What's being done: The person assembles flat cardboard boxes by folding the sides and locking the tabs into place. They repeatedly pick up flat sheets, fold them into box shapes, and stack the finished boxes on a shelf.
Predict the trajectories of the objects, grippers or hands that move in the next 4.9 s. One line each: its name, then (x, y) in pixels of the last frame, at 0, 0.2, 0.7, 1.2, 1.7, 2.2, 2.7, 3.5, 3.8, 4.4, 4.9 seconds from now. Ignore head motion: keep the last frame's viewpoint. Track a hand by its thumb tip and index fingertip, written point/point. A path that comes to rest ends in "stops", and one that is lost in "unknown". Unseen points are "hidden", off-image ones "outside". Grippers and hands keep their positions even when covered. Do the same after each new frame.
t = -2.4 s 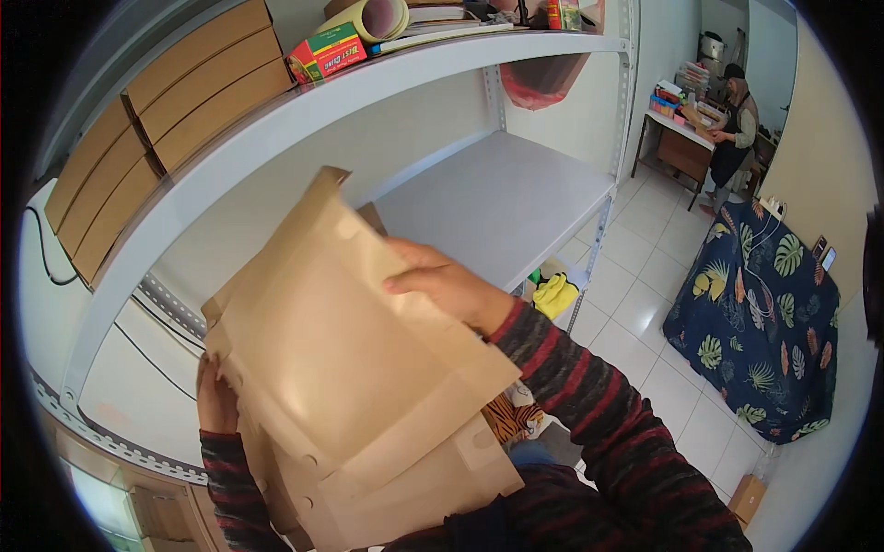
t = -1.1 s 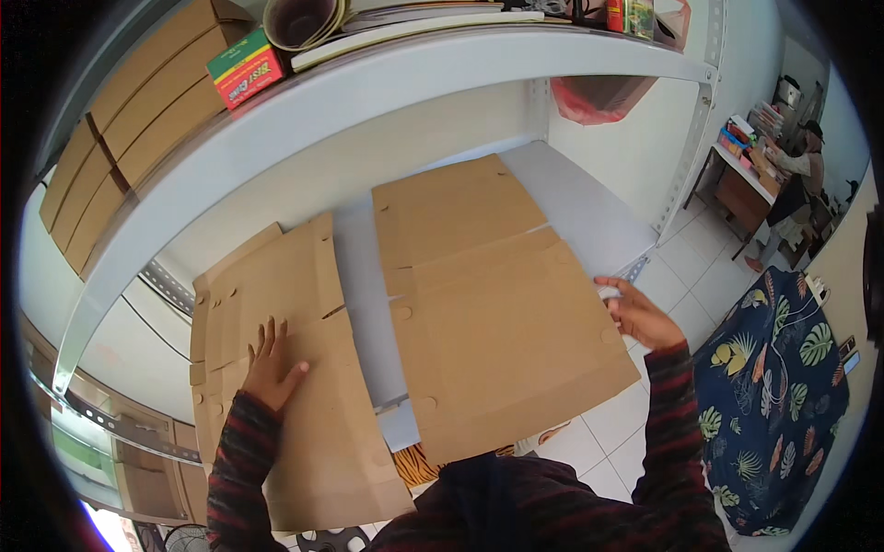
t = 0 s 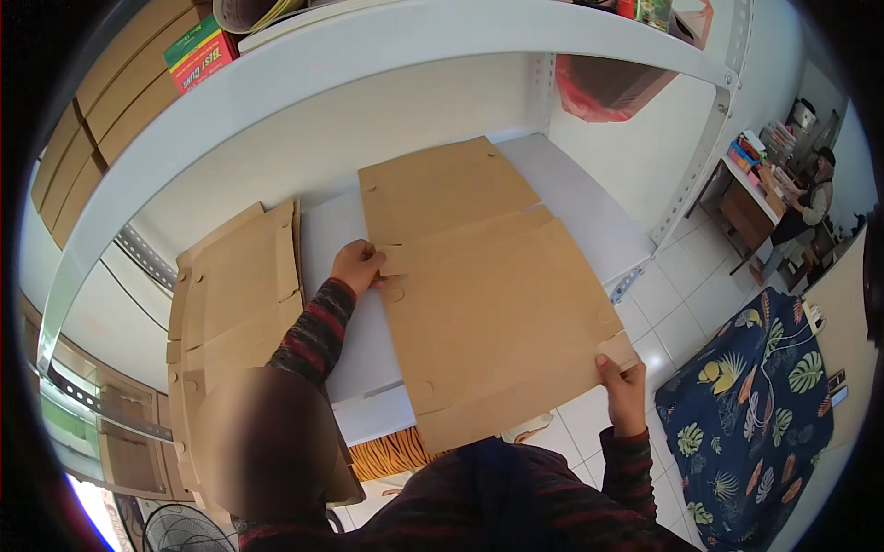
flat brown cardboard box blank: (479, 262) (481, 264) (461, 260) (389, 271) (386, 262) (388, 269) (381, 271) (401, 264) stops
left hand: (384, 251)/(380, 257) (378, 235)/(373, 240) (363, 206)/(363, 191) (346, 274)/(317, 218) (403, 346)/(394, 287) (395, 406)/(416, 340) (387, 389)/(405, 341) (373, 398)/(394, 342) (371, 405)/(394, 346) unknown
right hand: (603, 358)/(603, 343) (603, 358)/(599, 341) (596, 376)/(599, 356) (526, 332)/(539, 316) (536, 347)/(550, 332) (554, 327)/(578, 300) (575, 335)/(587, 310) (451, 425)/(455, 427) (446, 425)/(450, 427) (450, 430)/(453, 432) (486, 423)/(488, 424)

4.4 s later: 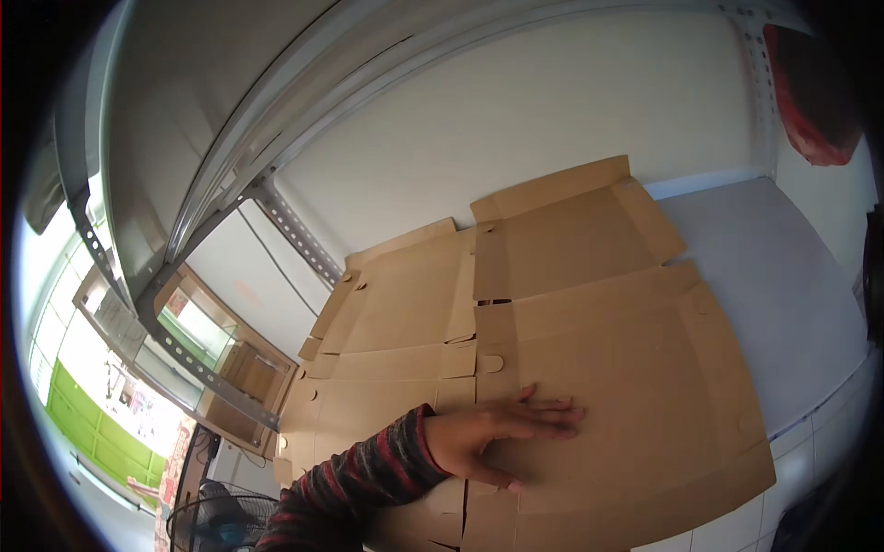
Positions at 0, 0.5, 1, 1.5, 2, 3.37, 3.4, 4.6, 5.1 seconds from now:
flat brown cardboard box blank: (594, 317) (599, 315) (606, 326) (606, 324) (601, 331) (610, 313) (611, 314) (619, 319) (622, 324)
right hand: (581, 505)/(583, 507) (621, 509)/(622, 511) (786, 446)/(762, 431) (797, 433)/(768, 435) (778, 490)/(758, 455) (681, 476)/(686, 433) (684, 475)/(686, 433) (680, 485)/(712, 433) (779, 454)/(797, 436)

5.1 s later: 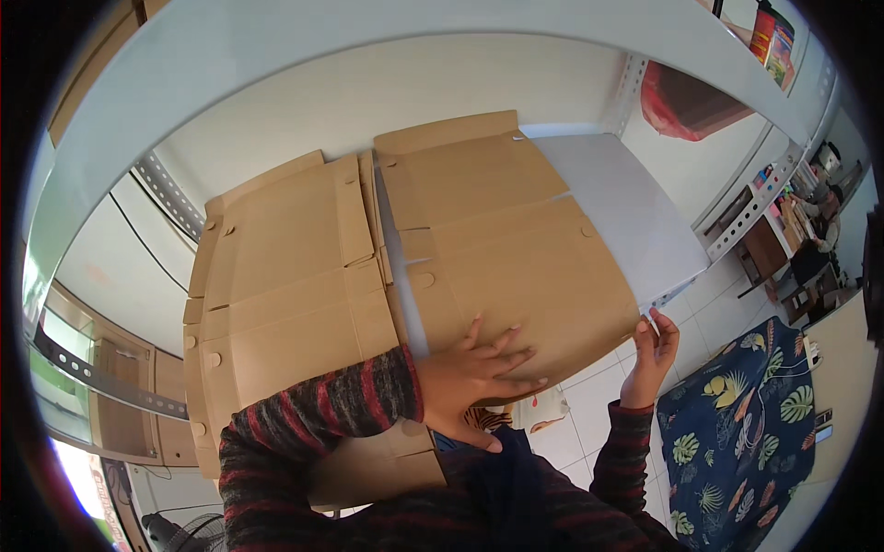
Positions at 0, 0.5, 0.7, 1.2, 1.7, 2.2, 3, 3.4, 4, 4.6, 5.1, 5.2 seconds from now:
flat brown cardboard box blank: (497, 237) (502, 250) (499, 250) (494, 247) (501, 240) (488, 248) (498, 259) (503, 254) (495, 253) (518, 255) (517, 264) (507, 263)
left hand: (486, 448)/(543, 382) (474, 448)/(539, 405) (474, 448)/(540, 399) (466, 425)/(535, 384) (463, 462)/(445, 444) (456, 490)/(455, 479) (430, 439)/(511, 406) (487, 429)/(537, 414) (509, 431)/(527, 406) (481, 376)/(517, 358) (487, 384)/(494, 365) (479, 386)/(487, 366)
right hand: (644, 325)/(655, 314) (638, 353)/(637, 345) (638, 358)/(637, 347) (626, 358)/(627, 346) (649, 329)/(648, 321) (625, 349)/(628, 336) (629, 364)/(634, 340) (675, 329)/(669, 317) (630, 361)/(637, 346) (668, 338)/(674, 320) (659, 343)/(659, 315) (630, 357)/(641, 318)

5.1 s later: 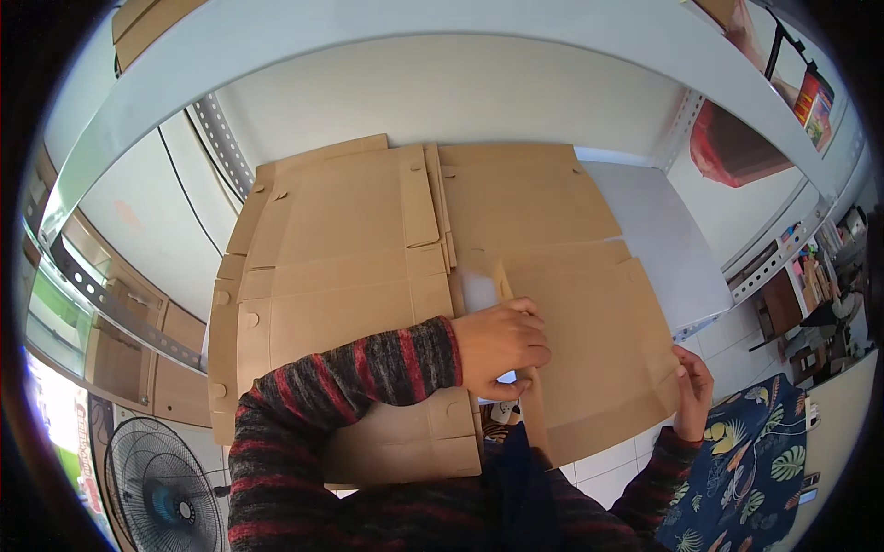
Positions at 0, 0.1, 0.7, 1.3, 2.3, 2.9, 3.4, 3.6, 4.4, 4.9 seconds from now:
flat brown cardboard box blank: (564, 273) (556, 271) (547, 267) (544, 269) (555, 268) (566, 269) (559, 269) (552, 265) (551, 271) (563, 272)
left hand: (521, 382)/(531, 364) (513, 383)/(523, 364) (539, 397)/(564, 353) (528, 314)/(509, 306) (494, 259)/(497, 246) (504, 282)/(508, 240) (474, 240)/(463, 218) (476, 247)/(464, 222) (508, 278)/(498, 230) (501, 272)/(497, 231)
right hand: (679, 368)/(682, 343) (654, 376)/(667, 341) (606, 403)/(623, 353) (663, 368)/(683, 323) (608, 249)/(606, 239) (625, 254)/(632, 242) (616, 225)/(630, 212) (609, 225)/(621, 205) (578, 243)/(578, 228) (698, 336)/(742, 301)

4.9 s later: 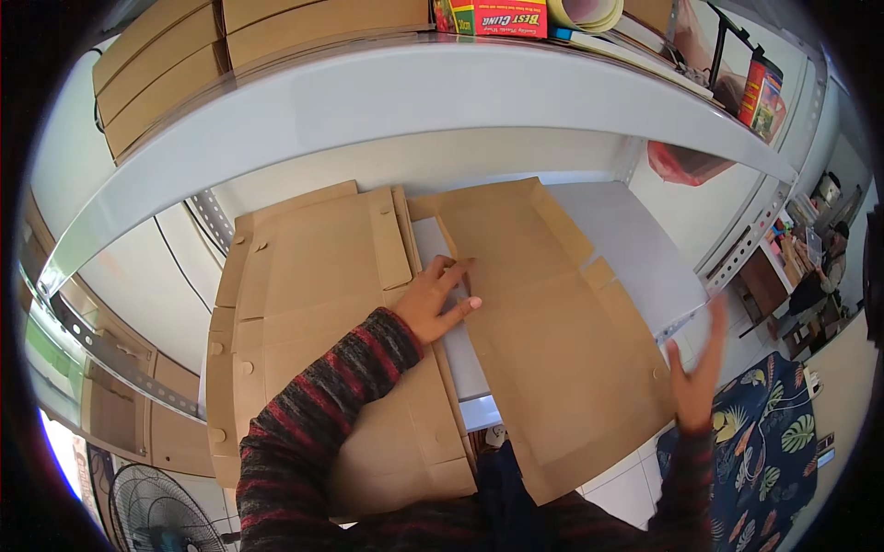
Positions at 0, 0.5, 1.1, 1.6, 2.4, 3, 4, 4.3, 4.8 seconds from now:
flat brown cardboard box blank: (536, 297) (567, 301) (614, 334) (598, 282) (527, 287) (538, 291) (541, 288) (559, 292) (562, 287)
left hand: (477, 303)/(470, 264) (472, 324)/(483, 285) (447, 287)/(450, 258) (411, 233)/(420, 228) (402, 409)/(407, 397) (373, 292)/(360, 275) (381, 314)/(376, 290) (428, 380)/(444, 337) (463, 333)/(459, 319)
right hand: (674, 339)/(714, 298) (625, 442)/(636, 419) (694, 450)/(704, 432) (713, 387)/(717, 364) (683, 288)/(690, 277) (536, 427)/(532, 418) (559, 411)/(563, 403) (582, 438)/(598, 434) (583, 413)/(601, 394)

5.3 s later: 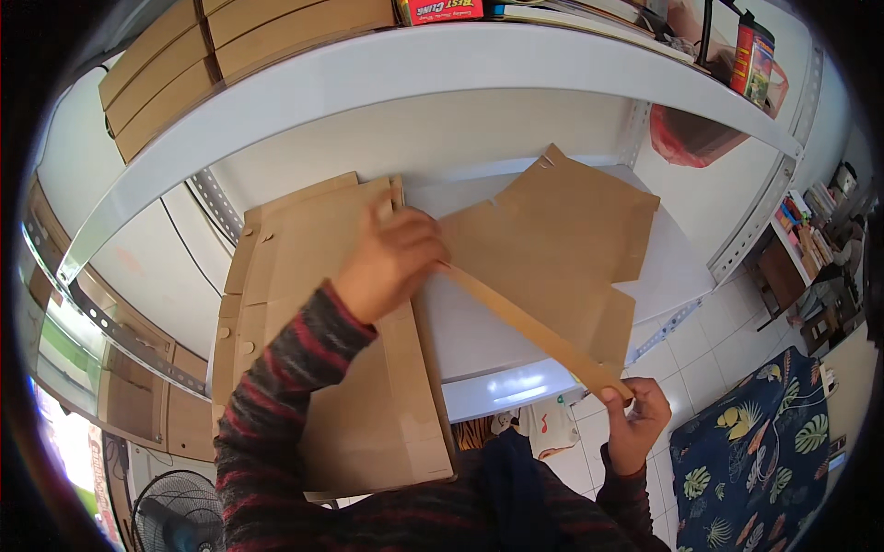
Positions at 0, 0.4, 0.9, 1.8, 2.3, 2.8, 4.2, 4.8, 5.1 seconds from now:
flat brown cardboard box blank: (546, 262) (485, 282) (478, 287) (490, 273) (492, 276) (489, 273) (497, 270) (520, 279) (525, 282)
left hand: (434, 268)/(441, 259) (357, 396)/(389, 362) (360, 399)/(370, 388) (426, 367)/(418, 357) (421, 373)/(426, 364) (430, 381)/(433, 368) (368, 246)/(365, 261) (420, 328)/(420, 330) (435, 272)/(434, 254)
right hand: (602, 394)/(613, 389) (482, 416)/(477, 380) (444, 410)/(438, 403) (458, 382)/(455, 379) (454, 382)/(456, 385) (448, 373)/(448, 366) (597, 298)/(604, 269) (612, 242)/(616, 220) (639, 278)/(646, 266)

